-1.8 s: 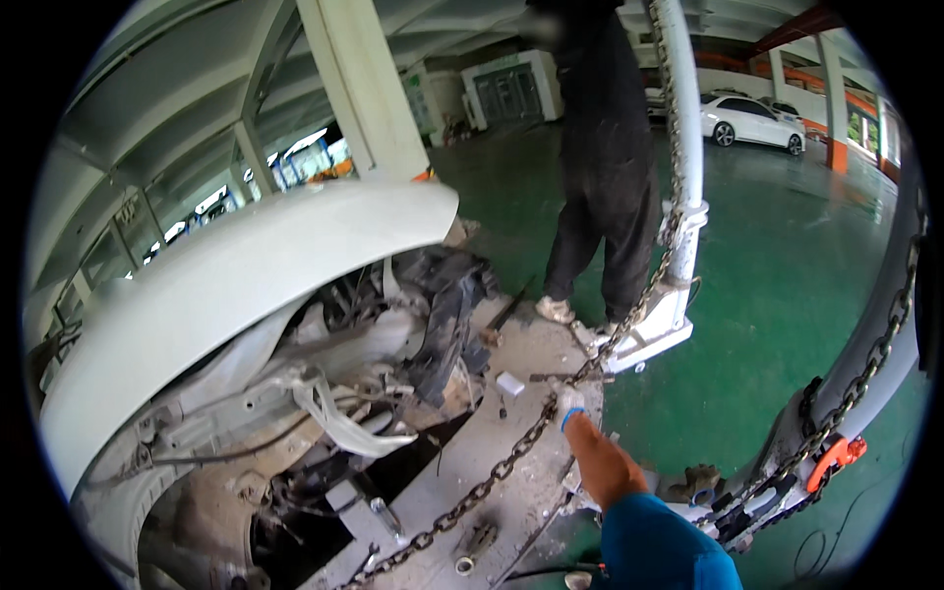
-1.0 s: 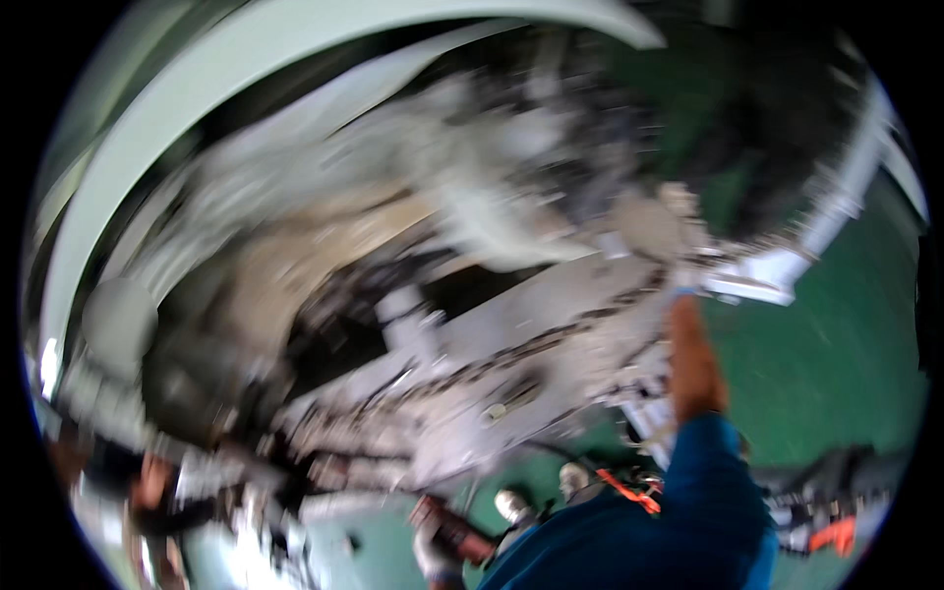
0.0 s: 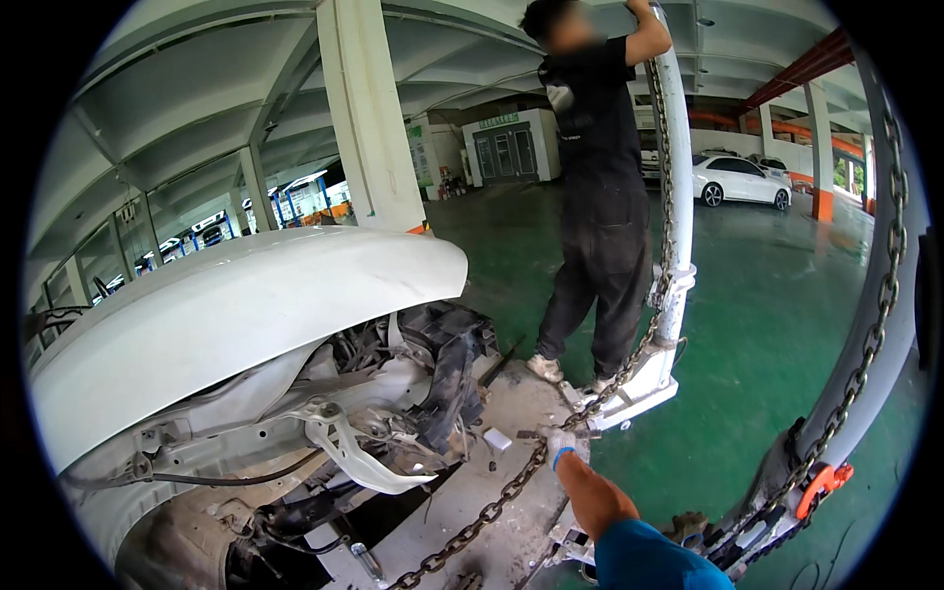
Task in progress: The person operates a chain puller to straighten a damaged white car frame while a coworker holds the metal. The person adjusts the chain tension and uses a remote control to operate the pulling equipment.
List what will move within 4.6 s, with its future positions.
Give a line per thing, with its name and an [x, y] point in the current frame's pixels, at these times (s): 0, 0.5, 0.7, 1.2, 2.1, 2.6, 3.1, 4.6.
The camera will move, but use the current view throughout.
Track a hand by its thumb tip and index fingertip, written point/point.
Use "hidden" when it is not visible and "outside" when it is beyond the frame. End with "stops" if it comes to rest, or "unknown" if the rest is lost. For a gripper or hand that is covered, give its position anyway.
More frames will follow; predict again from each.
long steel pulling chain: [544, 447] [549, 448] [549, 451] [568, 442] [570, 446] [556, 457] [550, 462] [561, 467]
right hand: [538, 425]/[540, 427] [551, 423]/[551, 432] [556, 423]/[555, 434] [563, 420]/[557, 429] [565, 432]/[568, 431] [561, 443]/[561, 445] [561, 444]/[559, 447] [564, 451]/[561, 456]

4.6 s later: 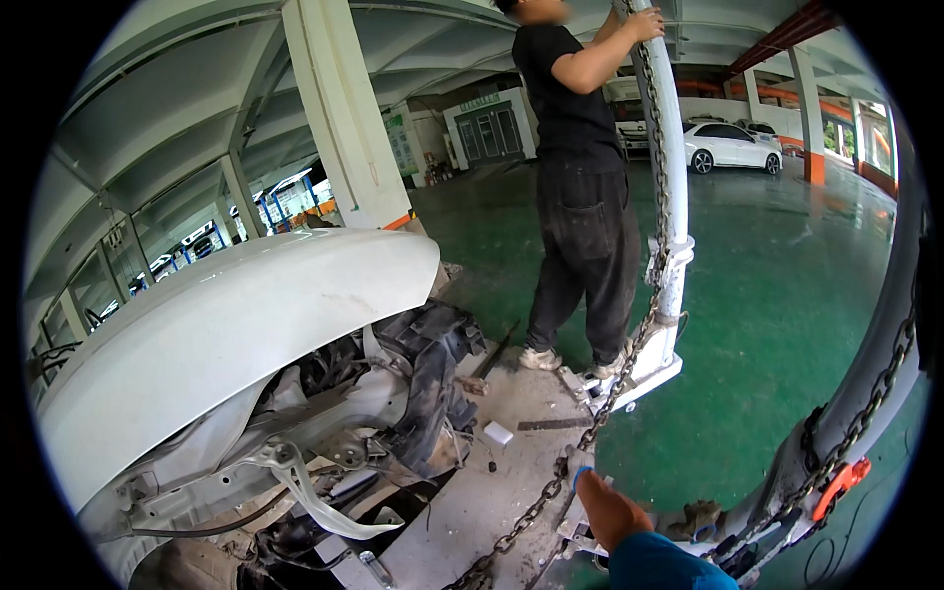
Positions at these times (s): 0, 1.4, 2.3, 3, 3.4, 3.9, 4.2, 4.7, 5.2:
long steel pulling chain: [566, 462] outside stops
right hand: [568, 446]/[565, 451] outside outside outside unknown

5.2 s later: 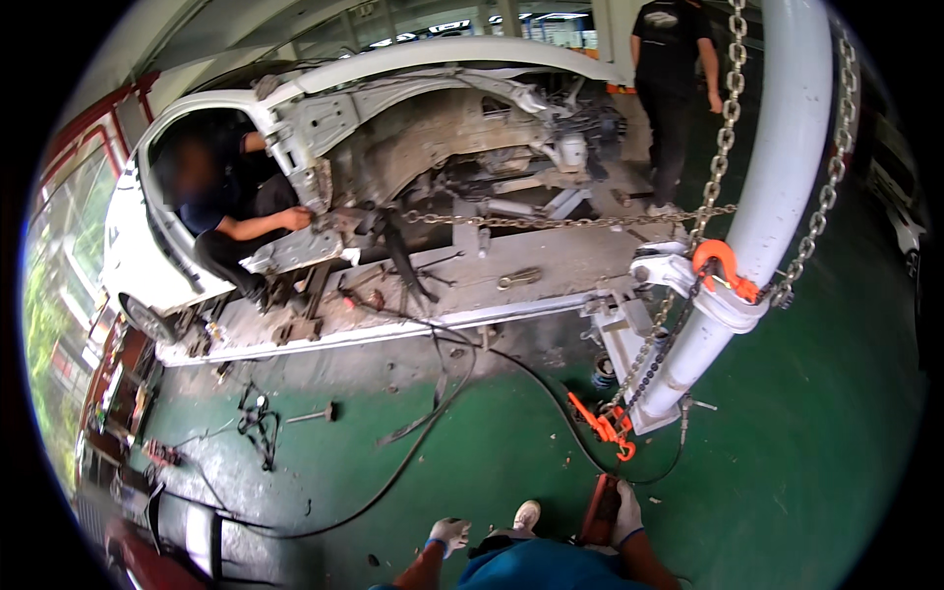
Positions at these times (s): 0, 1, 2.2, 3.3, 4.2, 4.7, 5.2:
red remote control: [600, 510] [516, 529] [332, 448] [311, 545] [319, 573] [312, 569] [315, 565]
left hand: [464, 523]/[466, 527] outside [264, 530]/[264, 533] [276, 511]/[283, 516] [271, 535]/[271, 539] stops
right hand: [625, 481]/[609, 480] [516, 497]/[510, 504] [338, 422]/[336, 429] [327, 543]/[324, 536] [333, 567]/[331, 561] [326, 561]/[323, 554] [329, 557]/[323, 550]

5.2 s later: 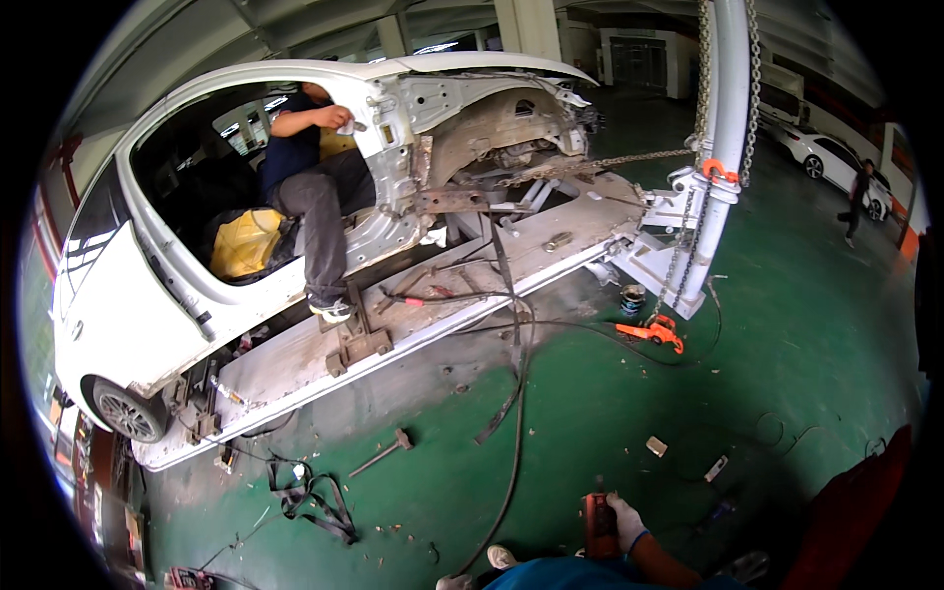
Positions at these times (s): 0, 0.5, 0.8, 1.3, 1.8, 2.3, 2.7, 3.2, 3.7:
red remote control: [599, 525] [596, 520] [570, 518] [554, 507] [548, 490] stops
left hand: [467, 573]/[472, 577] [472, 587]/[472, 588] [487, 572]/[485, 569] [529, 512]/[525, 510] [535, 501]/[531, 497] stops
right hand: [612, 496]/[596, 502] [610, 488]/[594, 493] [581, 490]/[570, 496] [561, 489]/[554, 491] [552, 471]/[546, 474] stops

